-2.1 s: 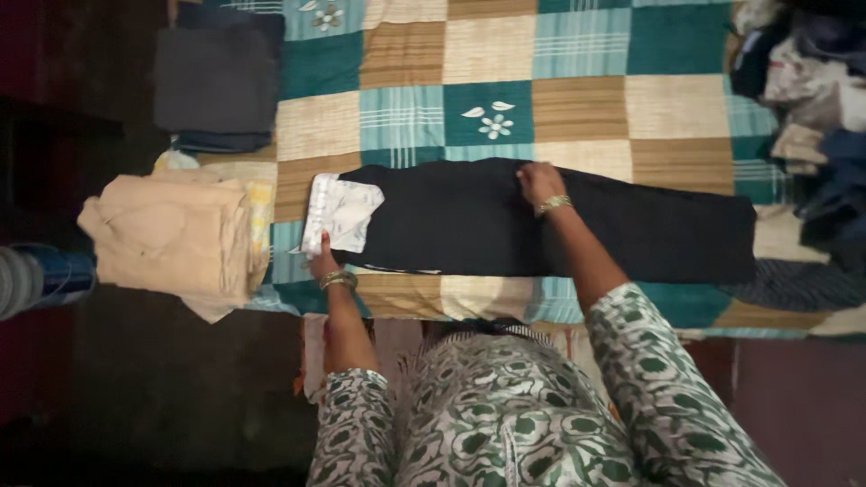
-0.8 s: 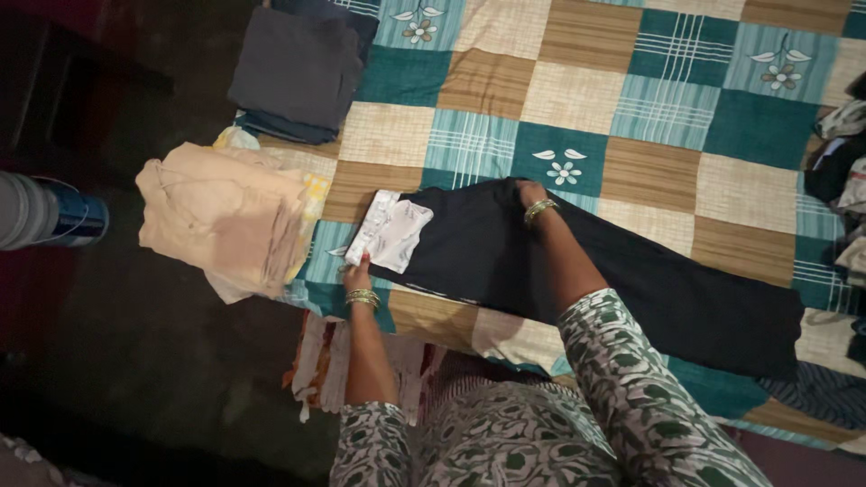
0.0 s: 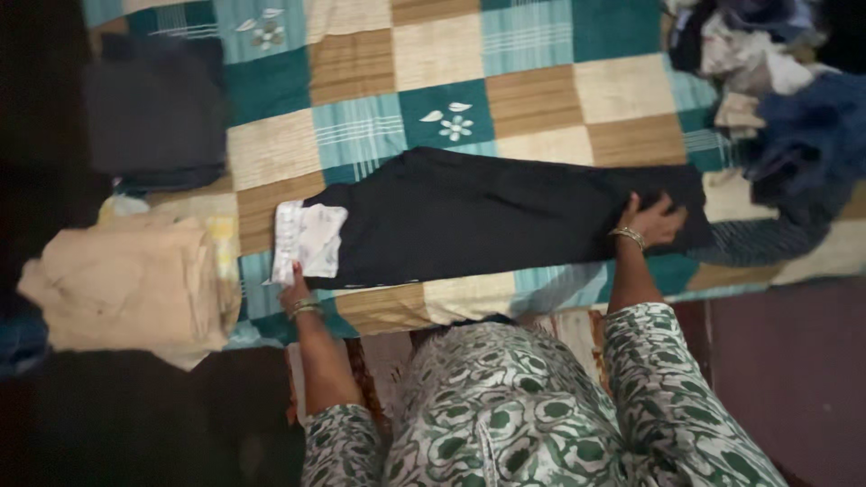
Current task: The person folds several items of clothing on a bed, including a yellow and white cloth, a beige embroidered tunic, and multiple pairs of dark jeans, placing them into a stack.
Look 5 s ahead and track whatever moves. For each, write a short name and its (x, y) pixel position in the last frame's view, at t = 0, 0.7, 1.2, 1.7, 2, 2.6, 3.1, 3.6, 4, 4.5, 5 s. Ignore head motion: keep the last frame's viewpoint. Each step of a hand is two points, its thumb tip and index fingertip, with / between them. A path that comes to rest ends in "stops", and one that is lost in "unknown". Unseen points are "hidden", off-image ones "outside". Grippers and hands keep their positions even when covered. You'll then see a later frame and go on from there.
black trousers with white waistband lining: (480, 216) (489, 215) (498, 218) (454, 217) (454, 214) (452, 216) (452, 210) (455, 211) (444, 219) (433, 221) (422, 223)
left hand: (295, 245)/(299, 287) (361, 230)/(321, 229) (593, 216)/(577, 175) (513, 196)/(521, 186) (566, 209)/(541, 184) (605, 176)/(589, 174) (559, 201)/(540, 187) (524, 177)/(511, 167) (519, 196)/(485, 201) (444, 203)/(436, 206) (486, 229)/(458, 206)
right hand: (632, 187)/(670, 189) (707, 204)/(690, 209) (696, 217)/(705, 203) (558, 225)/(561, 217) (607, 210)/(623, 204) (585, 247)/(581, 260) (607, 249)/(621, 259) (585, 211)/(624, 187) (588, 203)/(606, 196) (566, 222)/(582, 192) (542, 206)/(545, 193)

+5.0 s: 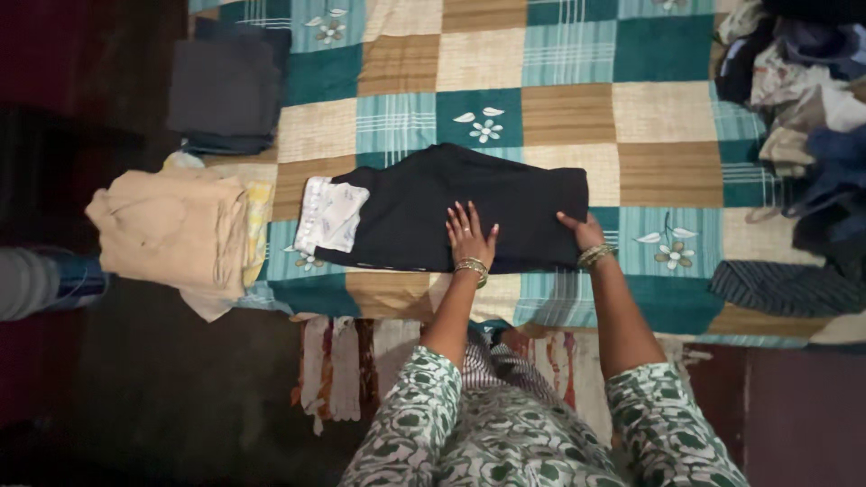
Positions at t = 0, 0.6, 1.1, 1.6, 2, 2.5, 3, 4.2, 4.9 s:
black trousers with white waistband lining: (440, 212) (432, 211) (449, 227) (452, 225) (466, 207) (320, 116) (328, 131) (236, 90) (236, 90)
left hand: (499, 225)/(476, 201) (423, 286)/(433, 282) (370, 251)/(344, 253) (370, 221)/(331, 230) (383, 217)/(377, 209) (253, 163)/(254, 174) (270, 161)/(278, 184) (662, 162)/(671, 168) (656, 161)/(640, 195)
right hand: (556, 208)/(563, 199) (356, 242)/(377, 195) (451, 225)/(480, 205) (461, 227)/(480, 220) (474, 206)/(473, 173) (274, 52)/(251, 16) (357, 150)/(353, 124) outside outside

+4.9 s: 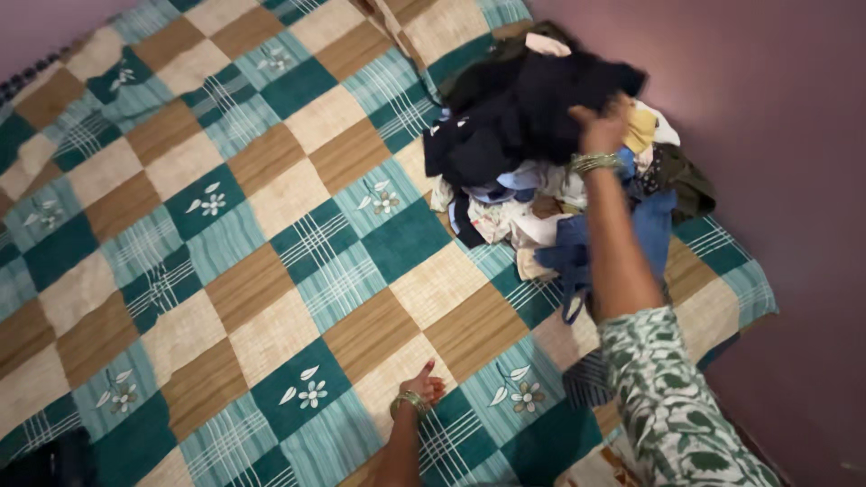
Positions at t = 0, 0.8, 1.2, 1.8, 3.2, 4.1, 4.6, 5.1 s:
navy track pants with white stripes: (534, 108) (372, 323) (330, 401) (341, 412) (268, 448) (278, 471) (284, 476) (291, 463)
left hand: (439, 343)/(452, 374) outside/(286, 475) outside outside outside outside outside outside
right hand: (570, 101)/(621, 75) (347, 441)/(343, 409) (385, 424)/(389, 389) (312, 467)/(332, 442) (382, 391)/(393, 382) (414, 338)/(422, 321) (446, 364)/(432, 325) (395, 325)/(396, 304)

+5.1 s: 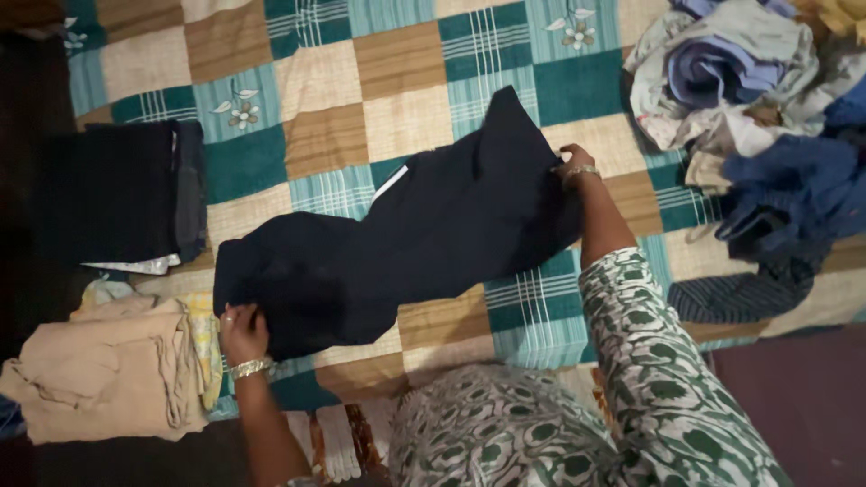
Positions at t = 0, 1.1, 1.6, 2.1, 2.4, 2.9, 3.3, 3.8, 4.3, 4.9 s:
navy track pants with white stripes: (406, 241) (427, 111) (466, 206) (464, 230) (456, 230) (442, 223) (453, 230) (443, 230) (402, 212) (393, 213)
left hand: (257, 310)/(253, 304) (178, 180)/(180, 177) (343, 266)/(344, 263) (262, 214)/(276, 227) (240, 236)/(244, 257) (329, 275)/(333, 290) (333, 250)/(330, 264) (379, 239)/(354, 220) (411, 212)/(413, 203) (433, 230)/(430, 207)
right hand: (548, 169)/(556, 150) (693, 127)/(704, 131) (676, 257)/(686, 261) (671, 261)/(693, 274) (670, 274)/(697, 282) (651, 261)/(674, 281) (665, 269)/(681, 272) (634, 244)/(662, 247) (475, 216)/(498, 194) (525, 222)/(555, 216)

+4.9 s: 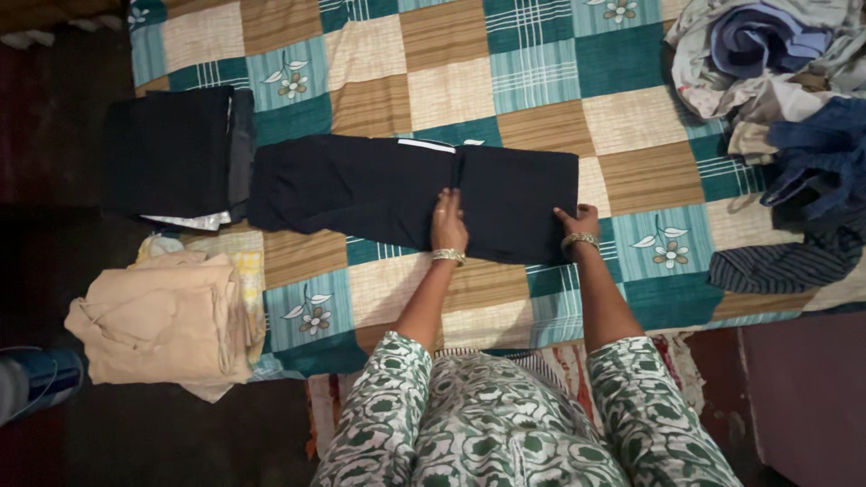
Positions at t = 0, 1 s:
navy track pants with white stripes: (419, 196) (462, 202)
left hand: (459, 213)/(457, 190) (531, 219)/(541, 243)
right hand: (551, 207)/(582, 202) (561, 183)/(580, 159)

